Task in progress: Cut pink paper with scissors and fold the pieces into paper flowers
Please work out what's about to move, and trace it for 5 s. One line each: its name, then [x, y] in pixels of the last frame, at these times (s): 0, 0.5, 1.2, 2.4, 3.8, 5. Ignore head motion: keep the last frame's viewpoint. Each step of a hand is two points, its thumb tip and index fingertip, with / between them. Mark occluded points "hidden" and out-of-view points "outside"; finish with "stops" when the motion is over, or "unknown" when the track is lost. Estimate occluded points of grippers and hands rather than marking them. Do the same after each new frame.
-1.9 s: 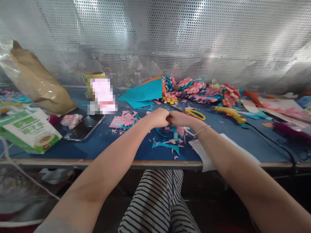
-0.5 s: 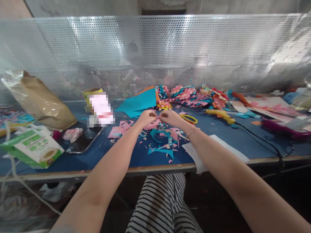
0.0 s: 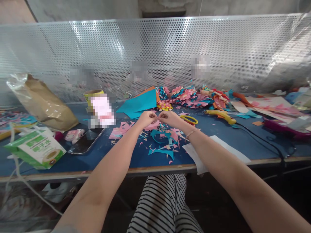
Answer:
pink paper piece: [153, 126] [151, 126] [152, 125] [156, 117] [158, 116] [155, 115]
left hand: [159, 119]/[158, 119] [151, 122]/[147, 123] [153, 124]/[146, 125] unknown
right hand: [159, 119]/[159, 119] [165, 117]/[165, 116] [164, 120]/[159, 117] [161, 114]/[162, 115] [160, 112]/[161, 112] [158, 115]/[152, 110]

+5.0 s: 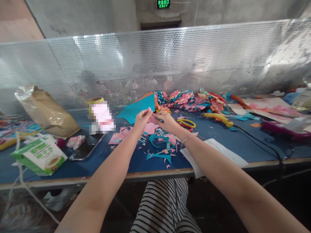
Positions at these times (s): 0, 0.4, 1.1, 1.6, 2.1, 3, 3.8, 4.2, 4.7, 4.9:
right hand: [156, 120]/[150, 116] [157, 118]/[154, 115] [158, 116]/[157, 115] [158, 115]/[159, 114] [159, 114]/[160, 115] stops

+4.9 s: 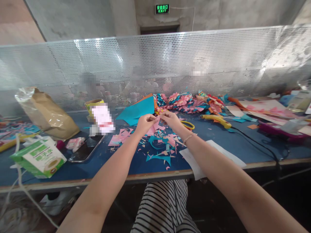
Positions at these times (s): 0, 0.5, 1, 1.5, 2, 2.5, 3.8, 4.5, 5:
pink paper piece: [154, 126] [153, 126] [152, 127] [152, 126] [152, 125] [152, 126] [154, 121] [154, 121] [155, 117]
right hand: [159, 116]/[160, 118] [157, 117]/[159, 120] [154, 119]/[158, 123] [154, 121]/[158, 125] [153, 131]/[156, 132] [154, 124]/[158, 127] [157, 124]/[162, 127] [155, 126]/[158, 127] [156, 120]/[161, 121]

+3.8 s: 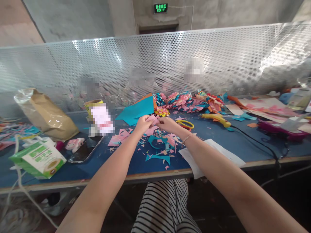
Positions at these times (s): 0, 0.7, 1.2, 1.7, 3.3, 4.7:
scissors with yellow and red handles: [184, 124] [184, 124] [184, 124] [184, 124] hidden [160, 120]
left hand: [154, 120]/[153, 120] [154, 121]/[153, 121] [156, 119]/[153, 118] [156, 119]/[152, 117] [145, 111]/[149, 114] [149, 113]/[147, 116]
right hand: [157, 124]/[161, 126] [154, 126]/[157, 126] [155, 120]/[161, 121] [155, 121]/[159, 121] unknown

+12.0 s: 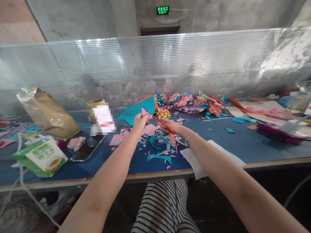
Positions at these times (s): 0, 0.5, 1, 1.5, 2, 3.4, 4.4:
pink paper piece: [146, 113] [146, 114] [146, 114] [146, 114] [145, 114] [156, 123] [158, 127]
scissors with yellow and red handles: [163, 123] [163, 124] [162, 125] [162, 126] [162, 126] [164, 135] [164, 135]
left hand: [149, 115]/[148, 117] [149, 116]/[148, 117] [150, 116]/[150, 117] [150, 117]/[149, 118] [149, 116]/[149, 117] [158, 121]/[157, 124] [159, 126]/[157, 131]

